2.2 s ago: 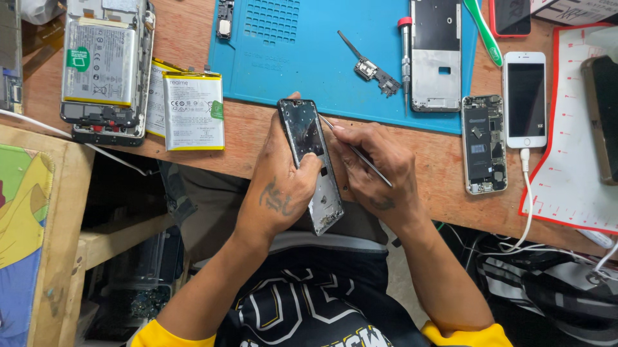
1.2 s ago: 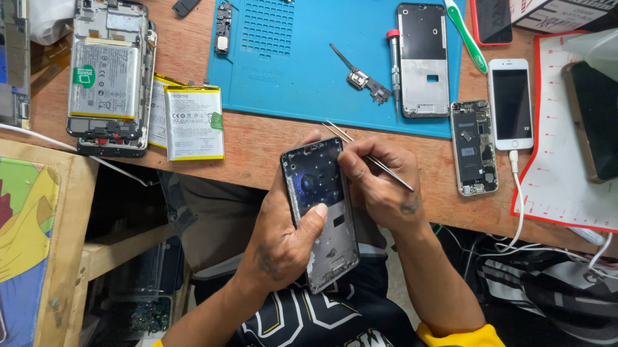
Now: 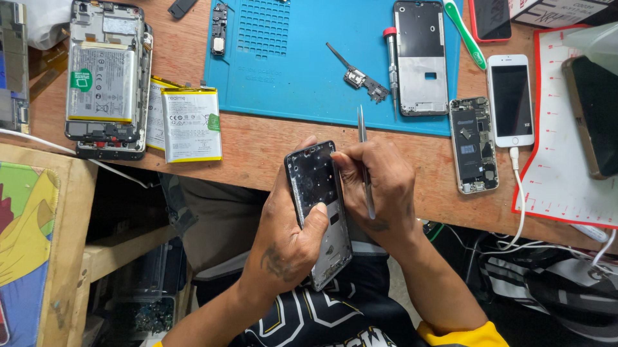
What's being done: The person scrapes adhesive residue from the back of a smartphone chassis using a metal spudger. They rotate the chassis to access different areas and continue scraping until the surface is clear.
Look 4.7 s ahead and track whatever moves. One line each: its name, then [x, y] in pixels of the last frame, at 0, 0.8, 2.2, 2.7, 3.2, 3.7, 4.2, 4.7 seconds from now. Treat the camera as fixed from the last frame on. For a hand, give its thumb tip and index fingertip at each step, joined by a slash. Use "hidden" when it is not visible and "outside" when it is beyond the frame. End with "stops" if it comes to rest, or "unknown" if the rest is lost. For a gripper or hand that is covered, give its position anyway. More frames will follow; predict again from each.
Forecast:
black and silver phone chassis with adhesive residue: [320, 214] [324, 222] [323, 198] [319, 198] [318, 213] [322, 227] [317, 220] [318, 217]
metal tweezers: [366, 162] [369, 159] [359, 162] [370, 161] [377, 168] [368, 160] [373, 191] [391, 188]
left hand: [318, 208]/[310, 142] [322, 216]/[319, 148] [322, 214]/[318, 145] [318, 210]/[313, 142] [315, 205]/[311, 144] [319, 218]/[316, 154] [309, 210]/[304, 146] [308, 203]/[302, 141]
right hand: [334, 155]/[348, 159] [349, 149]/[342, 158] [340, 156]/[343, 154] [349, 157]/[350, 161] [342, 176]/[353, 167] [345, 152]/[343, 162] [342, 219]/[341, 185] [364, 194]/[361, 180]

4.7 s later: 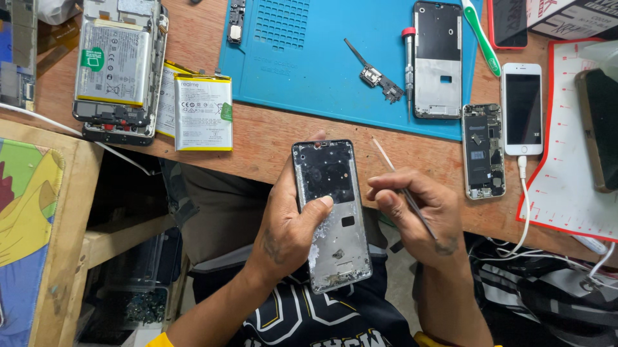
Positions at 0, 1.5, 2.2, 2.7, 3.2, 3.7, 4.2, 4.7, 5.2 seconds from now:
black and silver phone chassis with adhesive residue: [332, 215] [339, 235] [318, 147] [316, 130] [316, 133] [310, 129] [310, 130] [312, 131] [313, 124]
metal tweezers: [405, 190] [350, 140] [438, 164] [458, 222] [344, 195] [335, 201] [329, 197] [333, 205] [328, 186]
left hand: [324, 201]/[320, 137] [335, 222]/[344, 176] [315, 140]/[303, 104] [300, 123]/[264, 73] [320, 208]/[294, 127] [318, 201]/[287, 123] stops
right hand: [378, 195]/[374, 180] [335, 167]/[338, 157] [402, 170]/[414, 156] [438, 238]/[421, 203] [349, 212]/[334, 183] [337, 220]/[321, 186] [326, 213]/[314, 183] [335, 215]/[320, 187] [328, 202]/[314, 177]

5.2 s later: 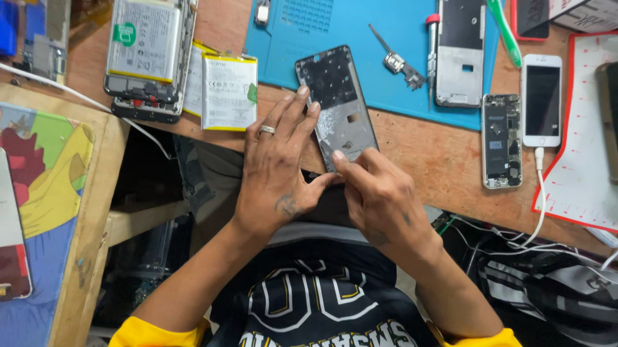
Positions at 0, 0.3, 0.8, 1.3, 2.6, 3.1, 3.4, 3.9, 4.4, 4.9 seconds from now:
black and silver phone chassis with adhesive residue: [337, 108] [338, 108] [338, 111] [339, 111] [338, 110] [338, 111] [339, 111] [337, 112] [333, 112] [337, 139]
metal tweezers: [350, 169] [349, 168] [358, 181] [354, 169] [355, 165] [355, 177] [355, 180] [390, 140] [379, 127] [389, 155]
left hand: [339, 181]/[315, 107] [338, 181]/[316, 107] [340, 180]/[317, 104] [338, 180]/[317, 108] [342, 181]/[317, 106] [336, 179]/[316, 104] [336, 179]/[317, 105] [343, 184]/[313, 100] [334, 188]/[307, 97] [137, 218]/[107, 176]
right hand: [349, 185]/[337, 159] [349, 186]/[338, 159] [355, 185]/[343, 157] [352, 187]/[340, 159] [353, 183]/[346, 159] [352, 186]/[342, 157] [350, 184]/[340, 156] [385, 143]/[383, 133] [352, 152]/[365, 146] [373, 186]/[385, 168]

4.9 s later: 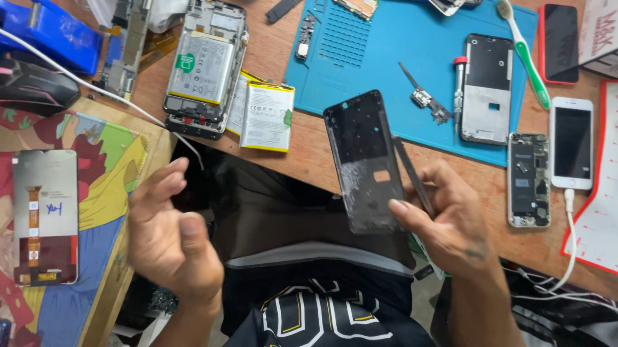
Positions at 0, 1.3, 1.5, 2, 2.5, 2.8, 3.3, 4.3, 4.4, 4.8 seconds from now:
black and silver phone chassis with adhesive residue: [365, 162] [373, 159] stops
metal tweezers: [414, 179] [425, 160] [422, 169] [406, 213] [399, 222] [398, 221] [397, 216] [394, 214] [394, 212] [391, 208]
left hand: [197, 214]/[176, 179] [312, 184]/[316, 167] [350, 173]/[355, 151] [356, 175]/[360, 157] [354, 177]/[360, 160] [353, 176]/[358, 160] [352, 176]/[357, 160] [350, 161]/[353, 150] stops
right hand: [398, 207]/[410, 192] [414, 175]/[420, 174] [417, 182]/[424, 171] [414, 233]/[413, 210] [403, 245]/[393, 216] [401, 247]/[392, 220] [397, 235]/[392, 208] [397, 235]/[389, 209] [396, 234]/[389, 207] [392, 230]/[385, 206]

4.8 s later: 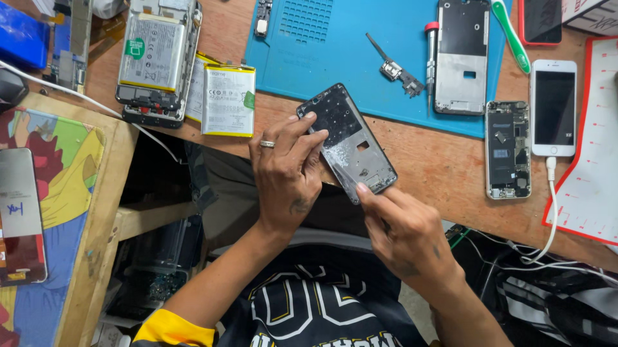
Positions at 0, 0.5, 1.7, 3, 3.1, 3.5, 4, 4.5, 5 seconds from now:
metal tweezers: [365, 192] [365, 184] [359, 184] [378, 192] [368, 178] [364, 178] [370, 187] [357, 178] [361, 186]
right hand: [368, 214]/[359, 190] [369, 205]/[362, 181] [364, 204]/[355, 181] [379, 201]/[369, 179] [372, 196]/[366, 181] [374, 200]/[366, 178] [367, 192]/[362, 178] [366, 197]/[357, 178] [364, 195]/[351, 176]

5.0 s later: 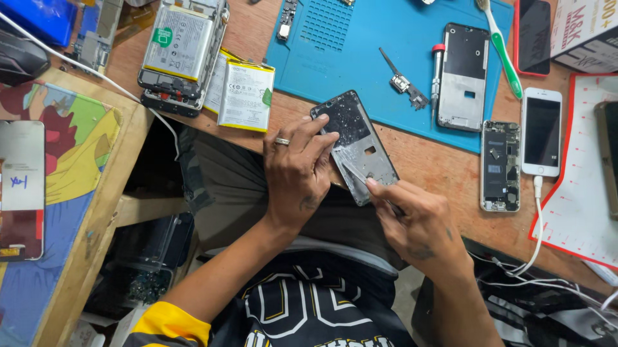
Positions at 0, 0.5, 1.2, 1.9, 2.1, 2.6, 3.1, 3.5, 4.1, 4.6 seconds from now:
black and silver phone chassis with adhesive residue: [354, 147] [354, 145] [356, 147] [349, 142] [337, 144] [323, 168] [337, 170] [400, 119] [399, 116] [366, 157]
metal tweezers: [372, 186] [367, 176] [396, 153] [382, 151] [372, 170] [362, 191] [368, 207] [444, 160] [462, 139] [434, 143]
left hand: [331, 145]/[333, 134] [331, 146]/[333, 135] [312, 141]/[322, 109] [192, 194]/[203, 185] [173, 202]/[187, 195] [181, 204]/[193, 197] [179, 201]/[188, 195] [182, 188]/[188, 182] [241, 144]/[247, 132] [328, 135]/[327, 111]
right hand: [374, 195]/[363, 175] [372, 194]/[367, 179] [376, 177]/[401, 168] [354, 183]/[389, 166] [359, 174]/[374, 152] [366, 167]/[355, 153] [385, 186]/[374, 173] [429, 141]/[443, 132] [430, 138]/[436, 130] [414, 147]/[406, 139]

